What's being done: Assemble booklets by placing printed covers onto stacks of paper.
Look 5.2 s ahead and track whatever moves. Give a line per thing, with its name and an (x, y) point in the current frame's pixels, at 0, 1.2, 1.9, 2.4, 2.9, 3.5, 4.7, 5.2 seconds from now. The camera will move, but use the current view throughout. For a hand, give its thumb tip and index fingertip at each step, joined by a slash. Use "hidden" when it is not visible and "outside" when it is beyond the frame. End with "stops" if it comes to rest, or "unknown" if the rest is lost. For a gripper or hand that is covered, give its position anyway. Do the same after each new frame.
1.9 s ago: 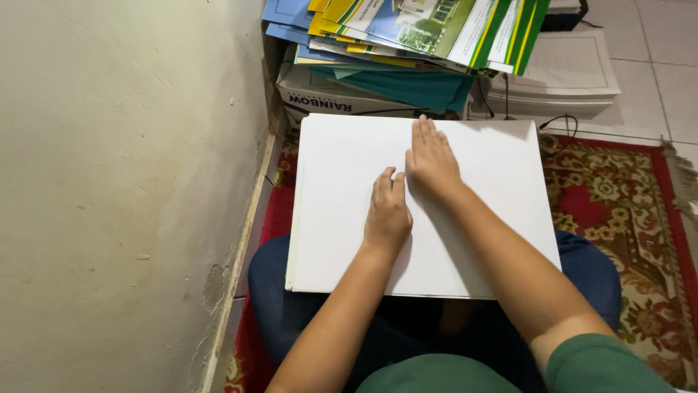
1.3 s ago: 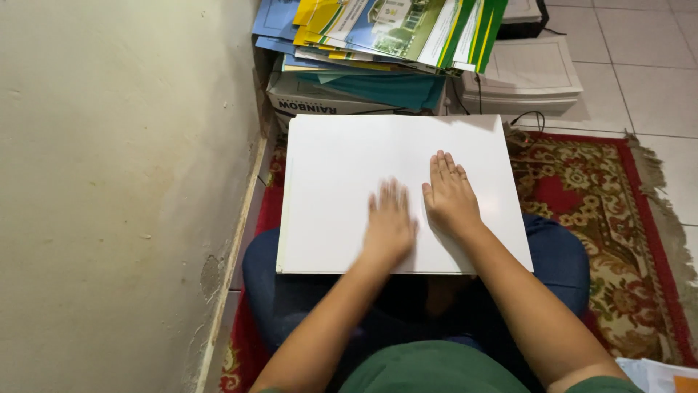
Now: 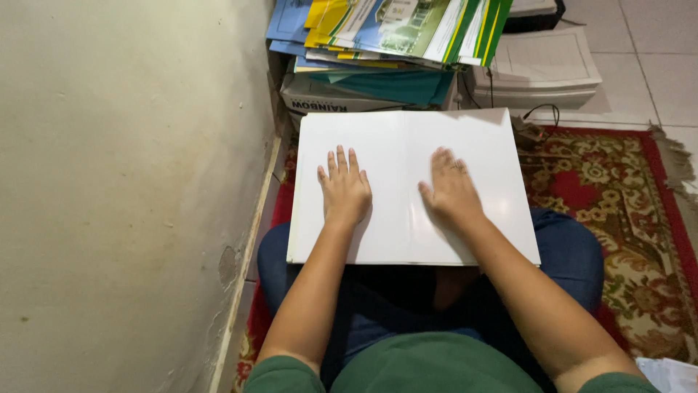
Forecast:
left hand: (363, 172)/(351, 152) (397, 164)/(390, 143) (393, 194)/(384, 169) (324, 164)/(362, 145) (388, 194)/(417, 171) (390, 158)/(387, 136) (387, 162)/(390, 136) (388, 155)/(391, 132)
right hand: (418, 185)/(431, 158) (440, 205)/(441, 177) (444, 200)/(447, 173) (442, 197)/(446, 169) (392, 217)/(384, 182) (401, 221)/(404, 191) (399, 156)/(404, 130) (406, 198)/(411, 170)

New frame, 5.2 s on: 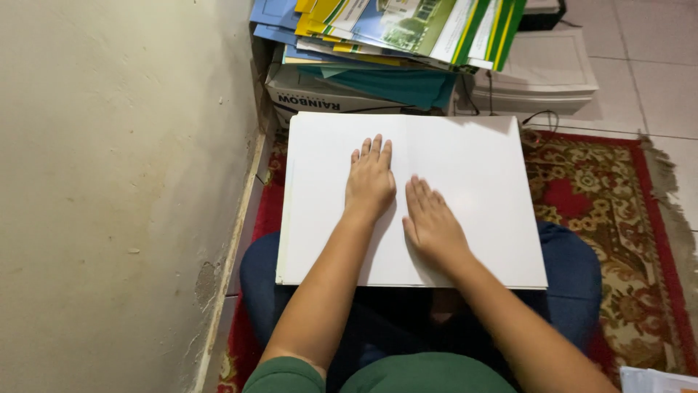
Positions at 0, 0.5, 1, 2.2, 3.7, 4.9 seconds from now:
green and yellow printed cover with white inside: (393, 22) (393, 22) (393, 22) (388, 18) (465, 204) (466, 204)
left hand: (385, 168)/(388, 143) (431, 191)/(428, 166) (418, 164)/(412, 141) (376, 170)/(390, 168) (405, 202)/(401, 174) (408, 208)/(405, 174)
right hand: (404, 215)/(409, 184) (426, 240)/(433, 209) (423, 240)/(432, 210) (487, 59)/(481, 76) (533, 237)/(534, 210) (545, 216)/(529, 208)

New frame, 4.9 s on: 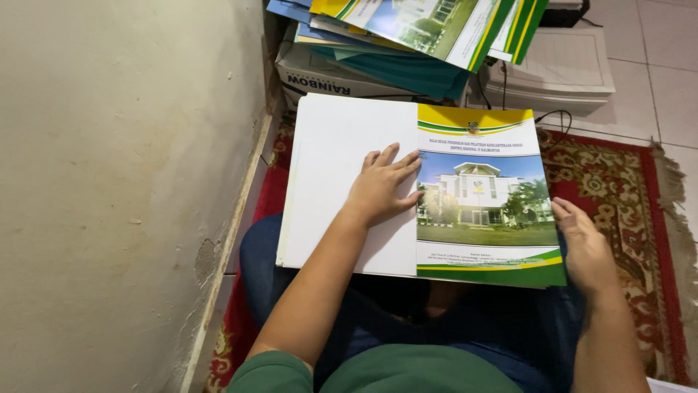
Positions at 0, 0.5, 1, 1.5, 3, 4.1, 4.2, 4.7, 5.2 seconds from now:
green and yellow printed cover with white inside: (484, 194) (494, 176) (424, 190) (420, 188) (428, 166) stops
left hand: (422, 195)/(421, 159) (418, 180)/(424, 161) (285, 134)/(311, 115) (423, 163)/(425, 138) (406, 122)/(414, 117) (406, 118)/(415, 112) (407, 116)/(416, 112) (392, 118)/(402, 112) (409, 119)/(416, 115)
right hand: (567, 212)/(549, 203) (507, 218)/(494, 206) (416, 239)/(418, 203) (414, 237)/(417, 204) (415, 191)/(426, 161) (418, 184)/(428, 155) (418, 189)/(427, 160) (406, 114)/(422, 90) (410, 211)/(419, 179)

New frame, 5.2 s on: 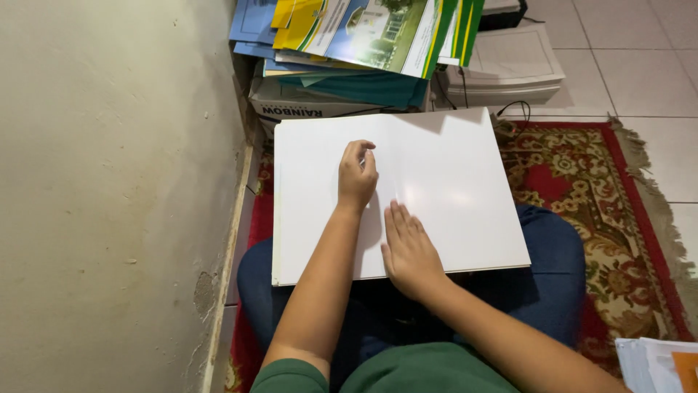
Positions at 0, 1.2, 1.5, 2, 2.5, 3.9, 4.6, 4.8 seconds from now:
green and yellow printed cover with white inside: (365, 29) (365, 29) (365, 29) (365, 29) (365, 29) (365, 29) (396, 14) (469, 74)
left hand: (367, 153)/(374, 147) (425, 223)/(418, 194) (416, 209)/(410, 182) (414, 144)/(406, 124) (414, 199)/(407, 170) (403, 204)/(403, 173) stops
right hand: (385, 242)/(388, 208) (455, 199)/(467, 173) (456, 201)/(467, 175) (464, 200)/(474, 174) (463, 193)/(473, 167) (463, 186)/(470, 165) (465, 44)/(461, 52) (489, 161)/(478, 174)

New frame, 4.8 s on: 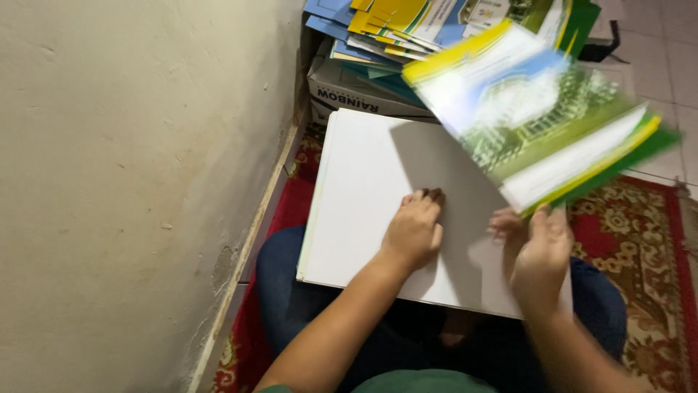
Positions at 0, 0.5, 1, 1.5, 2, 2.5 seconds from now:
green and yellow printed cover with white inside: (537, 115) (472, 200) (487, 203) (510, 228) stops
left hand: (434, 226)/(440, 197) (409, 208)/(410, 195) (423, 217)/(426, 199) (435, 230)/(439, 202) (443, 237)/(444, 200) (444, 240)/(443, 202)
right hand: (533, 206)/(519, 216) (582, 285)/(567, 280) (567, 267)/(563, 258) (584, 303)/(578, 283) (574, 304)/(568, 286) (577, 304)/(571, 286)

